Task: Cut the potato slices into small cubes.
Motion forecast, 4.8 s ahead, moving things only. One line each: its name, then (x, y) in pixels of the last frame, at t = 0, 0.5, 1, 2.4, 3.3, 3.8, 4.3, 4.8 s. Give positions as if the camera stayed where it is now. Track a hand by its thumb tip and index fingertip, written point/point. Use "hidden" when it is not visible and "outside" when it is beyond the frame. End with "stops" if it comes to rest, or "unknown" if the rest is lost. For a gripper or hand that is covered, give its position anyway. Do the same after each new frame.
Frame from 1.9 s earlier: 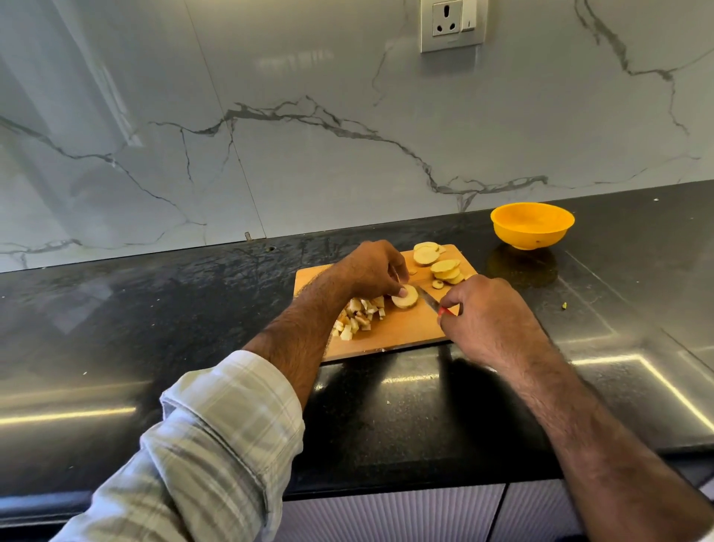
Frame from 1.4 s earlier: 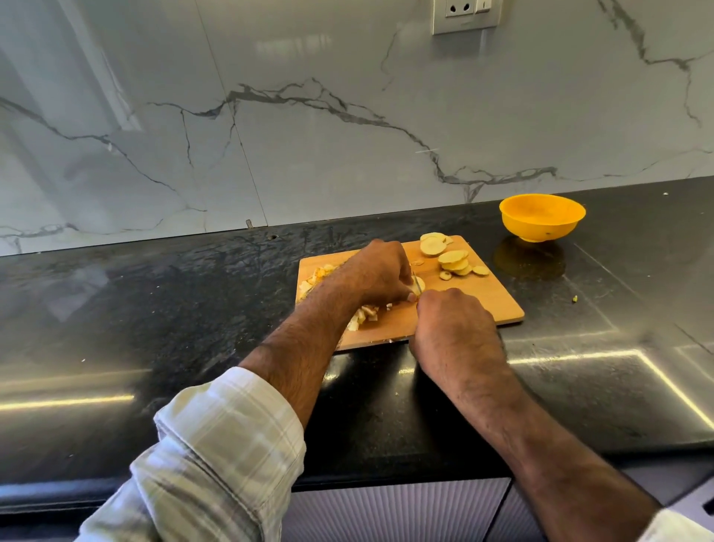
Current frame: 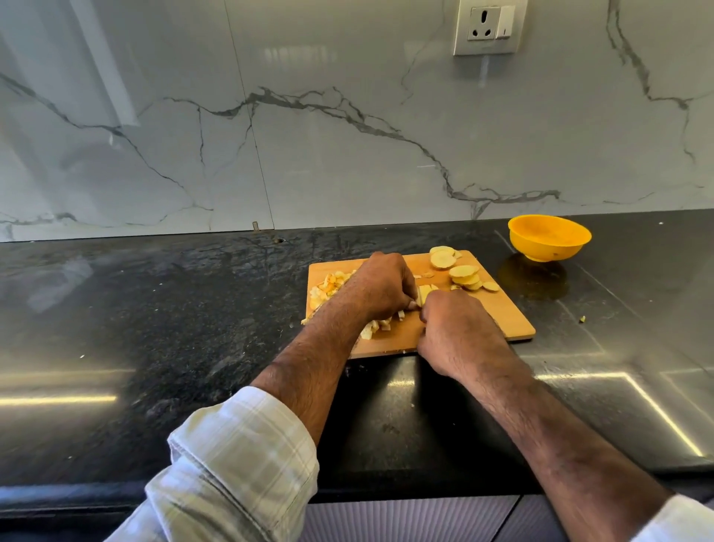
small knife with red handle: (419, 306) (471, 312) (455, 302) (432, 309) (421, 312) (434, 312) (446, 312) (430, 287)
left hand: (412, 302)/(415, 298) (413, 305)/(449, 287) (432, 304)/(421, 284) (412, 296)/(418, 291) (410, 298)/(416, 294) (404, 296)/(408, 289) (399, 267)/(402, 264) (353, 234)/(349, 255)
right hand: (415, 337)/(422, 313) (468, 323)/(470, 308) (454, 315)/(455, 308) (425, 323)/(432, 319) (412, 325)/(424, 306) (408, 334)/(413, 318) (442, 317)/(448, 311) (431, 295)/(436, 283)

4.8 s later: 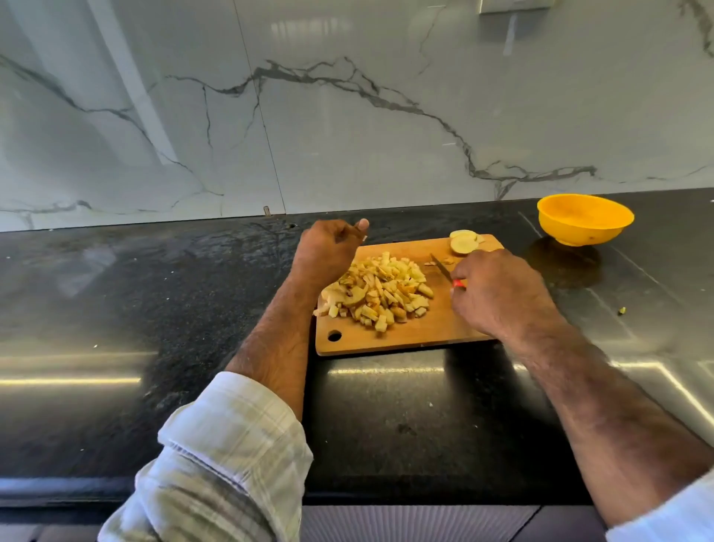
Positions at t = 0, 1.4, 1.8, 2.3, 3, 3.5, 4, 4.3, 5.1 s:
small knife with red handle: (450, 276) (427, 261) (468, 242) (532, 245) (504, 266) (486, 297) (490, 296) (467, 307) (468, 286)
round potato slice: (464, 244) (464, 244) (464, 244) (472, 242) (452, 274) (453, 276) (456, 275) (449, 274) (448, 274)
thin potato slice: hidden hidden hidden hidden hidden hidden hidden (426, 246) (471, 259)
left hand: (367, 219)/(362, 241) (352, 200)/(365, 209) (396, 240)/(402, 250) (474, 248)/(469, 215) (444, 261)/(433, 252) (442, 264)/(432, 260) (452, 271)/(448, 261) (420, 236)/(427, 231) (444, 278)/(439, 274)
right hand: (451, 285)/(456, 271) (433, 263)/(433, 256) (485, 239)/(482, 238) (547, 251)/(540, 249) (514, 269)/(518, 265) (490, 315)/(497, 301) (496, 303)/(499, 301) (474, 317)/(474, 310) (466, 301)/(474, 291)

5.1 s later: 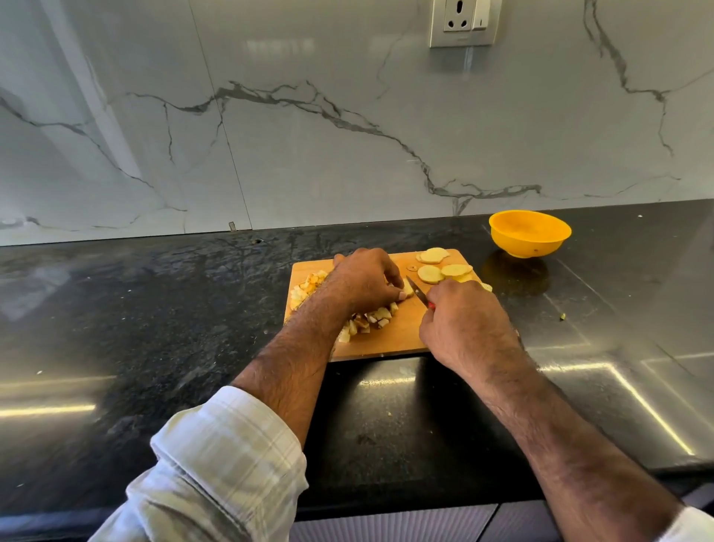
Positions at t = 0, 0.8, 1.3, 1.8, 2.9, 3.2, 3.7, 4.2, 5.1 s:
small knife with red handle: (424, 298) (410, 296) (407, 298) (403, 298) (434, 297) (422, 298) (414, 300) (413, 295) (413, 291)
left hand: (405, 290)/(400, 287) (400, 292)/(398, 288) (392, 291)/(387, 290) (389, 291)/(387, 290) (410, 289)/(401, 273) (402, 289)/(396, 284) (392, 290)/(391, 286) (384, 286)/(386, 283) (390, 282)/(388, 280)
right hand: (422, 313)/(430, 302) (406, 329)/(413, 303) (406, 327)/(415, 306) (403, 320)/(407, 300) (436, 308)/(432, 292) (425, 308)/(423, 302) (416, 309)/(418, 304) (413, 302)/(413, 298) (414, 300)/(415, 297)

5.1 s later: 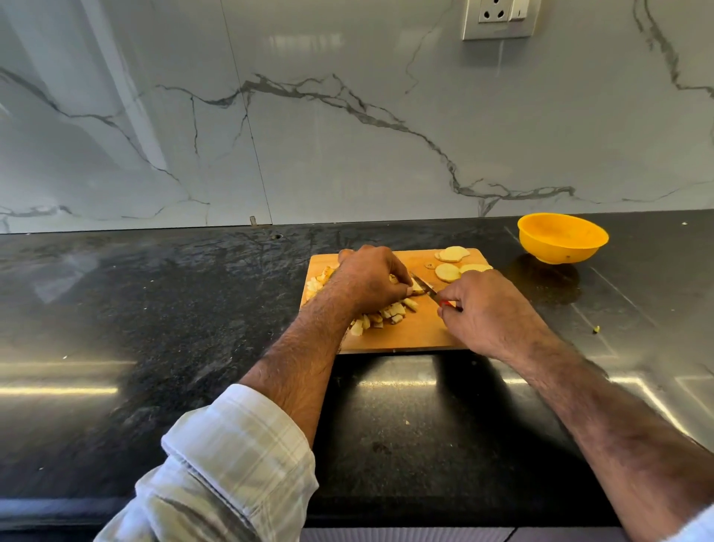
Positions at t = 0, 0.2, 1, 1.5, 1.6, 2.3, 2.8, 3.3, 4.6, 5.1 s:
small knife with red handle: (435, 295) (432, 297) (412, 294) (471, 271) (481, 267) (445, 288) (441, 291) (441, 285) hidden (428, 295)
thin potato slice: (447, 272) (447, 272) (450, 272) (451, 272) (452, 271) (430, 283) stops
left hand: (411, 284)/(409, 281) (411, 285)/(409, 284) (384, 261)/(384, 259) (443, 274)/(444, 259) (454, 278)/(449, 259) (427, 286)/(418, 280) (424, 286)/(421, 281) (423, 289)/(421, 284) (416, 286)/(418, 284) (409, 286)/(407, 284)
right hand: (436, 304)/(436, 301) (434, 311)/(439, 310) (406, 303)/(410, 290) (466, 279)/(474, 275) (470, 278)/(482, 272) (441, 300)/(449, 290) (442, 307)/(445, 292) (442, 298)/(443, 292) (422, 323)/(426, 295) (428, 311)/(432, 297)

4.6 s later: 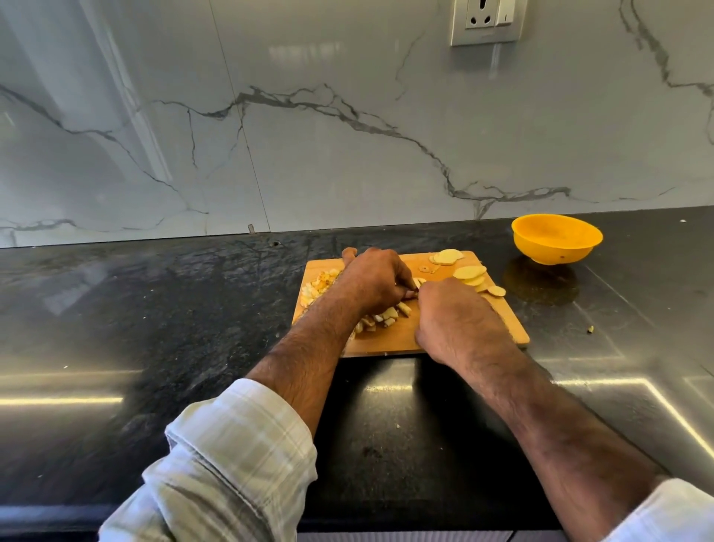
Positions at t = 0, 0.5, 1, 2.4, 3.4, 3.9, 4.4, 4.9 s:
small knife with red handle: hidden (420, 299) (418, 301) (440, 295) (425, 300) (423, 302) (419, 303) (413, 305)
left hand: (410, 290)/(412, 288) (403, 290)/(401, 288) (403, 291)/(401, 290) (421, 294)/(417, 277) (410, 293)/(411, 290) (407, 291)/(402, 289) (398, 291)/(396, 290) (397, 293)/(395, 293)
right hand: (414, 327)/(419, 299) (420, 315)/(425, 301) (415, 312)/(417, 302) (442, 309)/(441, 287) (424, 316)/(428, 301) (421, 319)/(424, 303) (417, 317)/(421, 302) (410, 320)/(412, 303)

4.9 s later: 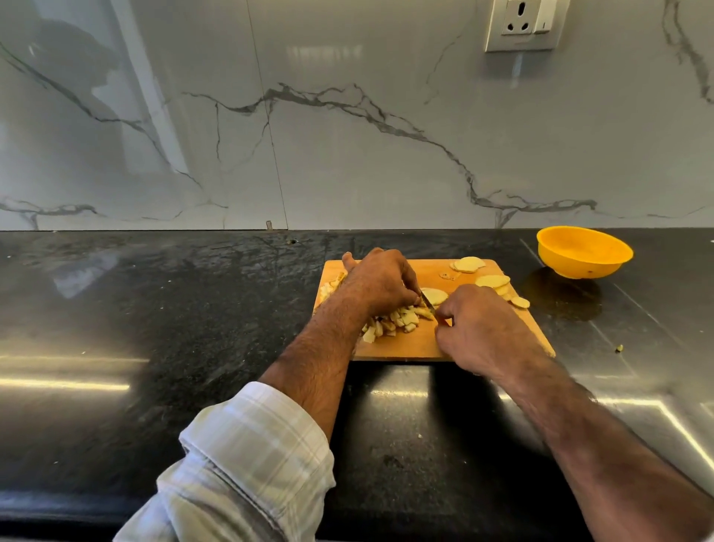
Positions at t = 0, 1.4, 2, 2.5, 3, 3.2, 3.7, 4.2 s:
small knife with red handle: (435, 312) (487, 283) (455, 303) (453, 303) (467, 301) (446, 302) (501, 296) (458, 311)
left hand: (418, 299)/(415, 298) (456, 273)/(454, 273) (432, 283)/(433, 286) (426, 286)/(427, 288) (418, 272)/(420, 274) (416, 256)/(415, 260) (477, 303)/(476, 295) (412, 258)/(411, 258)
right hand: (432, 327)/(433, 309) (480, 300)/(493, 287) (454, 322)/(456, 301) (456, 316)/(454, 300) (469, 313)/(474, 298) (449, 314)/(450, 299) (508, 309)/(507, 297) (458, 321)/(461, 303)

